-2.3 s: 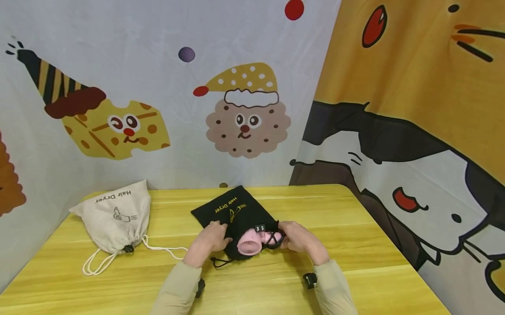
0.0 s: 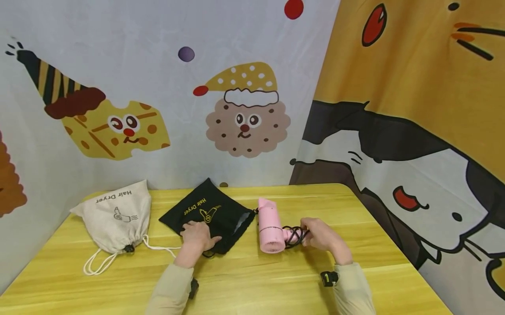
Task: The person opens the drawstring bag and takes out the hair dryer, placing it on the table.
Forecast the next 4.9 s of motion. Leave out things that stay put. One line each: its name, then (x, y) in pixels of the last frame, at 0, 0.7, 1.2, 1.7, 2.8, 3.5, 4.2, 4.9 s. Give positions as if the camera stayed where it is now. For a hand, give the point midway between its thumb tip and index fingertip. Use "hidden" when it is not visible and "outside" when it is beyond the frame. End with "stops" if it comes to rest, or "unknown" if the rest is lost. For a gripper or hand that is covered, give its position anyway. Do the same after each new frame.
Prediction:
black drawstring bag: (208, 215) (214, 217) (231, 221) (242, 226) (243, 228) (245, 228) (252, 225) (265, 221)
pink hair dryer: (275, 229) (291, 214) (307, 208) (318, 206) (320, 213) stops
cream drawstring bag: (118, 216) (118, 216) (118, 216) (118, 216) (118, 216) (117, 215) (118, 215) (133, 214)
left hand: (210, 234) (219, 238) (228, 237) (235, 241) (200, 214) (131, 220) (126, 224) (140, 223)
right hand: (306, 240) (313, 235) (320, 230) (324, 221) (258, 230) (247, 247) (256, 243) (268, 237)

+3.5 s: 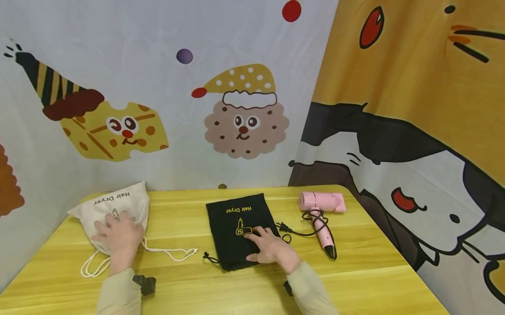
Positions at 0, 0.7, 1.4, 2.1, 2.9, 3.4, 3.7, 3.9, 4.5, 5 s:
black drawstring bag: (243, 229) (250, 226) (263, 222) (272, 221) stops
cream drawstring bag: (115, 216) (116, 216) (131, 215) (154, 214) (185, 213) (203, 214) (213, 214) (216, 214) stops
left hand: (129, 222) (124, 225) (138, 224) (161, 222) (192, 221) (209, 223) (217, 223) (220, 223) (221, 228) (213, 242)
right hand: (246, 249) (255, 245) (267, 239) (276, 236) (276, 237) (276, 237) (276, 237) (276, 237) (264, 238) (235, 237)

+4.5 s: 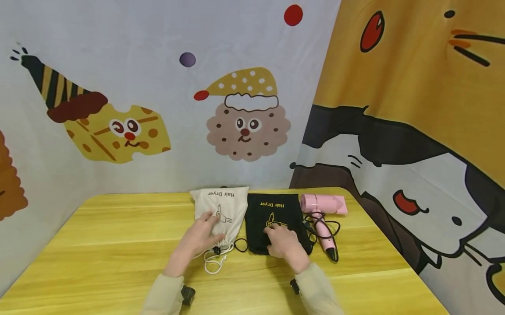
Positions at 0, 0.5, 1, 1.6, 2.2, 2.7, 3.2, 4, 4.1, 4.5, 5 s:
left hand: (222, 229) (215, 244) (213, 244) (213, 244) (212, 243) (211, 243) (211, 241) (209, 242) (209, 242) (208, 241) (213, 245)
right hand: (266, 240) (237, 239) (230, 243) (226, 240) (228, 242) (227, 240) (228, 239) stops

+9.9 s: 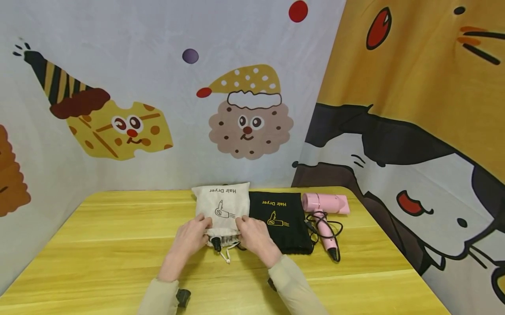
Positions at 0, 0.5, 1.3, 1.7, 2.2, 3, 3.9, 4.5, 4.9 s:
left hand: (208, 235) (206, 235) (204, 235) (201, 234) (201, 233) (194, 236) (191, 236) (193, 237) (196, 233)
right hand: (242, 233) (242, 232) (246, 229) (247, 227) (248, 228) (251, 227) (252, 231) (250, 233) (232, 234)

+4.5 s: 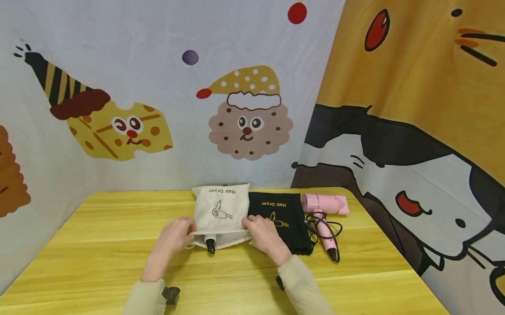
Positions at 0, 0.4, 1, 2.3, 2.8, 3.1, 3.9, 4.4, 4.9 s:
cream drawstring bag: (222, 213) (221, 212) (222, 210) (221, 211) (221, 211) (220, 214) (219, 227) stops
white hair dryer: (210, 241) (210, 241) (210, 241) (210, 230) (210, 230) (205, 230) (192, 234) (191, 234) (186, 235)
left hand: (192, 237) (196, 234) (205, 234) (209, 239) (210, 235) (203, 234) (191, 236) stops
right hand: (250, 233) (232, 234) (227, 220) (221, 226) (234, 225) (243, 221) (263, 214) (263, 219) (268, 220)

